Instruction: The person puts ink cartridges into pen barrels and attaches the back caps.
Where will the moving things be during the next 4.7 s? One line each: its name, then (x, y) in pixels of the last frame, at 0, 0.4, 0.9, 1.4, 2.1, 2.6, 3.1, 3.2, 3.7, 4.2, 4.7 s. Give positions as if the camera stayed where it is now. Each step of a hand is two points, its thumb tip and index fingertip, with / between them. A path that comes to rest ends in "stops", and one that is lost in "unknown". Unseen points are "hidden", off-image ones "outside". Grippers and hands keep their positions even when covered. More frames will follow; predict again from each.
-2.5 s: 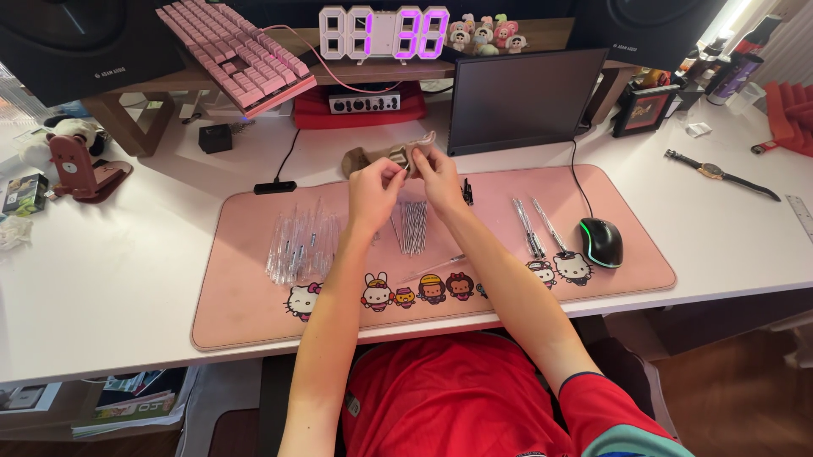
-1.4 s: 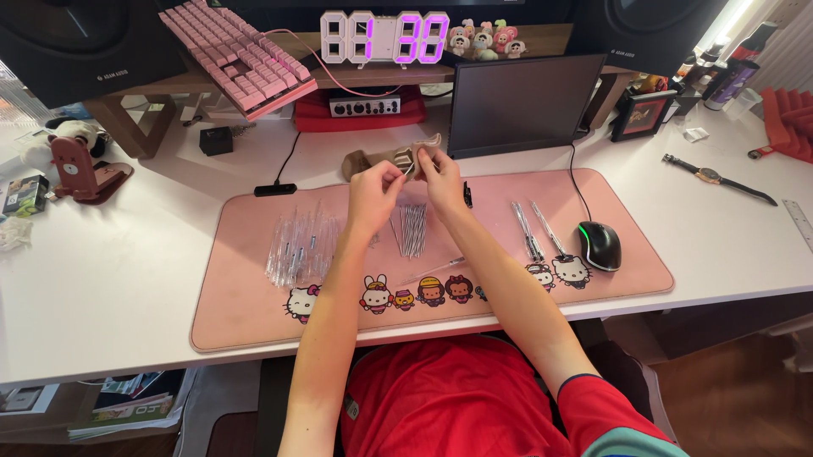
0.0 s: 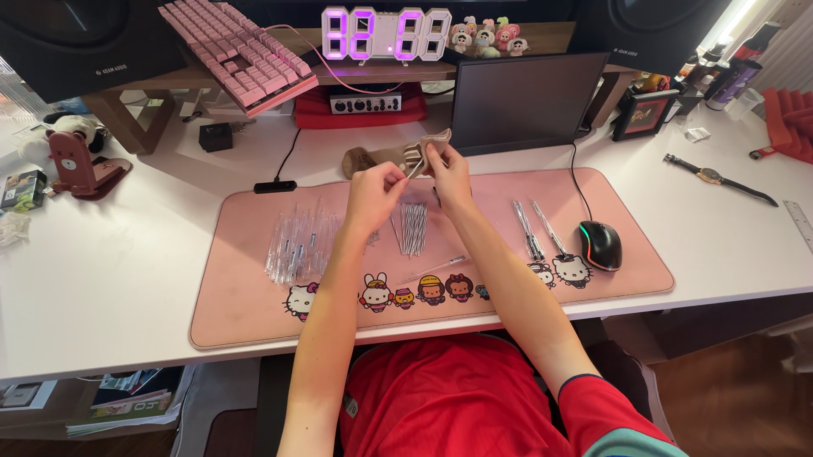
thin ink cartridge: (412, 171) (408, 171) (405, 169) (381, 145) (412, 158) (458, 149) (476, 154) (477, 153) (471, 155) (454, 161) (452, 162)
clear pen barrel: (433, 268) (433, 268) (433, 268) (433, 268) (433, 268) (433, 268) (427, 238) (426, 232) (421, 204) stops
left hand: (405, 182)/(405, 181) (405, 180)/(405, 180) (397, 183)/(398, 184) (377, 164)/(376, 167) (402, 174)/(401, 174) (433, 202)/(436, 202) (461, 266)/(452, 254) (458, 264)/(452, 254) (439, 191)/(446, 190) (425, 180)/(432, 185) (428, 181)/(439, 186)
right hand: (427, 144)/(423, 149) (417, 148)/(416, 155) (420, 145)/(419, 152) (407, 150)/(417, 135) (427, 150)/(418, 152) (469, 138)/(460, 136) (491, 136)/(488, 133) (491, 138)/(488, 134) (483, 137)/(486, 130) (478, 138)/(482, 132) (473, 138)/(476, 131)

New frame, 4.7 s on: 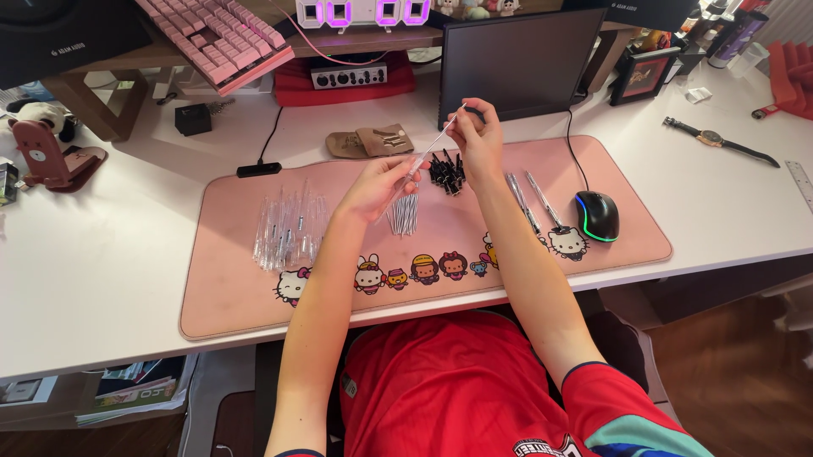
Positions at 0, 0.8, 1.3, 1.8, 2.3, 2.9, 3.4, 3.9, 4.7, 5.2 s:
thin ink cartridge: (440, 136) (428, 139) (405, 161) (397, 167) (395, 169) (391, 171) (389, 170) (400, 168) (431, 134) hidden
clear pen barrel: (405, 182) (404, 179) (397, 175) (391, 180) (391, 178) (389, 179) (387, 177) (397, 173) (427, 139) (452, 207)
left hand: (415, 157)/(427, 162) (410, 156)/(422, 161) (403, 151)/(412, 155) (400, 147)/(409, 150) (400, 147)/(408, 151) (399, 144)/(407, 148) (396, 145)/(404, 149) (400, 146)/(413, 151) (394, 140)/(412, 144) (449, 226)/(447, 220)
right hand: (461, 110)/(464, 102) (444, 118)/(447, 110) (418, 133)/(421, 125) (414, 138)/(411, 138) (413, 139)/(409, 139) (408, 141)/(407, 140) (403, 145)/(403, 138) (414, 134)/(409, 134) (465, 107)/(458, 108) (459, 174)/(455, 178)

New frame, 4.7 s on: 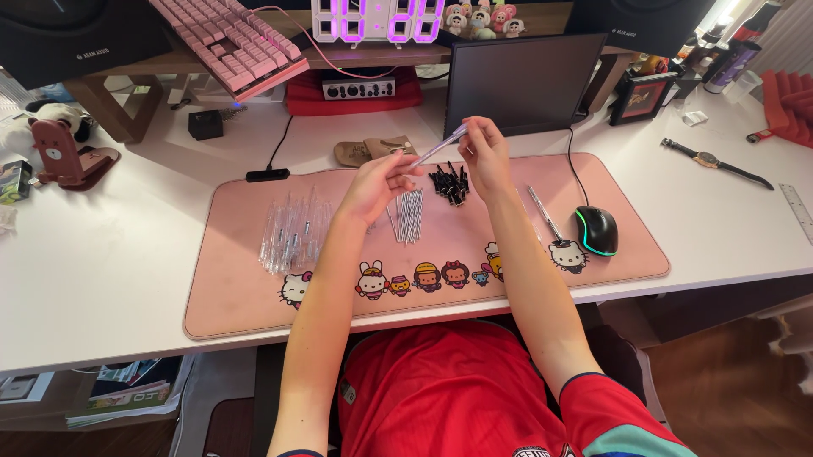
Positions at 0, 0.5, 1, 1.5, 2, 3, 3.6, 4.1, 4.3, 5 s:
brown cloth pouch: (375, 151) (375, 151) (375, 151) (375, 151) (375, 151) (393, 153) (387, 144) stops
clear pen barrel: (433, 151) (456, 218) (456, 251) (441, 266) stops
black pen back cap: hidden hidden hidden hidden (389, 133) (371, 129) (389, 143) stops
left hand: (401, 151)/(418, 156) (453, 237)/(450, 231) (460, 267)/(441, 257) (450, 222)/(438, 224) (385, 143)/(401, 153) (368, 139)/(373, 142) (393, 145)/(397, 149) (402, 154)/(404, 153) (397, 154)/(400, 152) (393, 154)/(391, 147)
right hand: (471, 122)/(464, 122) (463, 186)/(459, 190) (473, 186)/(476, 187) (476, 181)/(492, 180) (390, 145)/(383, 146) (413, 139)/(412, 135) (398, 142)/(396, 139) (403, 141)/(401, 150) stops

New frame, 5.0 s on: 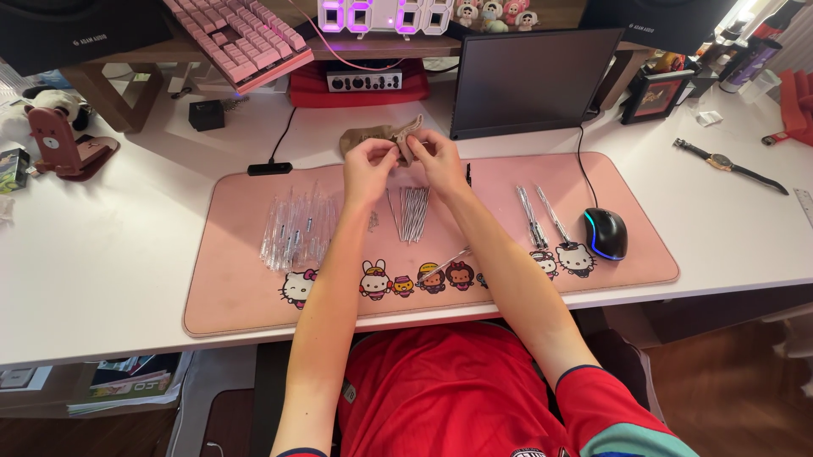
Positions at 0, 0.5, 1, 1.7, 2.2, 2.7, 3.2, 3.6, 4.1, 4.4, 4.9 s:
left hand: (397, 149)/(395, 142) (393, 147)/(394, 140) (395, 147)/(395, 141) (397, 145)/(393, 139) (397, 140)/(388, 131) (397, 140)/(395, 134) (387, 134)/(390, 129) (402, 142)/(397, 143) (401, 151)/(397, 147) stops

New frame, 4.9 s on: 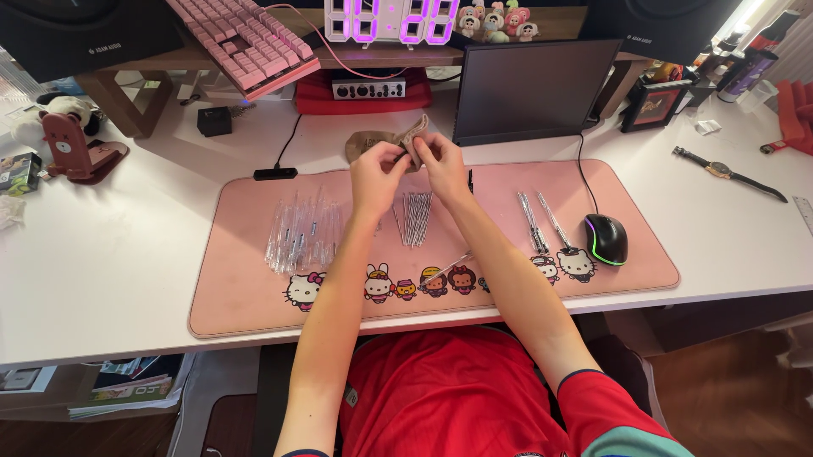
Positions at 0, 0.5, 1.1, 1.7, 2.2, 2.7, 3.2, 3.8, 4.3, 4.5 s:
left hand: (408, 157)/(404, 153) (404, 152)/(408, 158) (403, 151)/(404, 158) (406, 152)/(407, 157) (407, 152)/(407, 158) (410, 157)/(405, 158) (402, 147)/(409, 167) (405, 148)/(407, 170) (405, 149)/(406, 155) (399, 143)/(404, 162)

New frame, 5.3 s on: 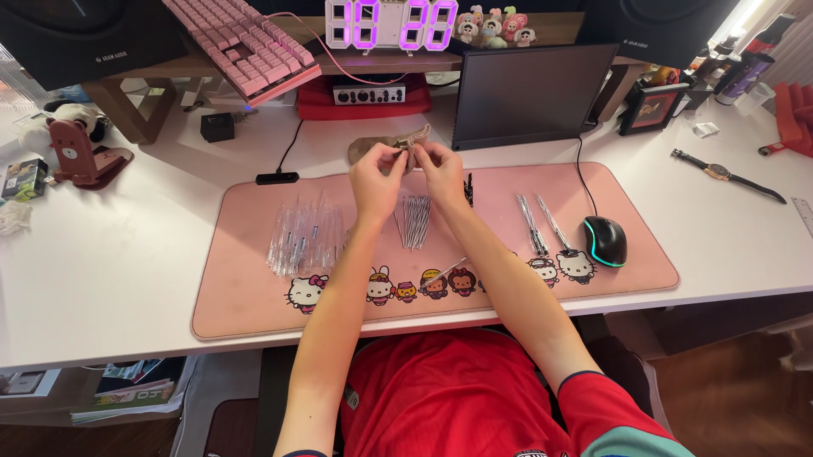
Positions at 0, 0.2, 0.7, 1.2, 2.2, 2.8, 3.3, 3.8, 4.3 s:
left hand: (404, 154)/(402, 154) (405, 151)/(401, 154) (400, 151)/(402, 151) (406, 154)/(402, 155) (406, 162)/(402, 158) (402, 161)/(400, 157) (390, 147)/(384, 140) (394, 149)/(389, 145) (396, 150)/(392, 145)

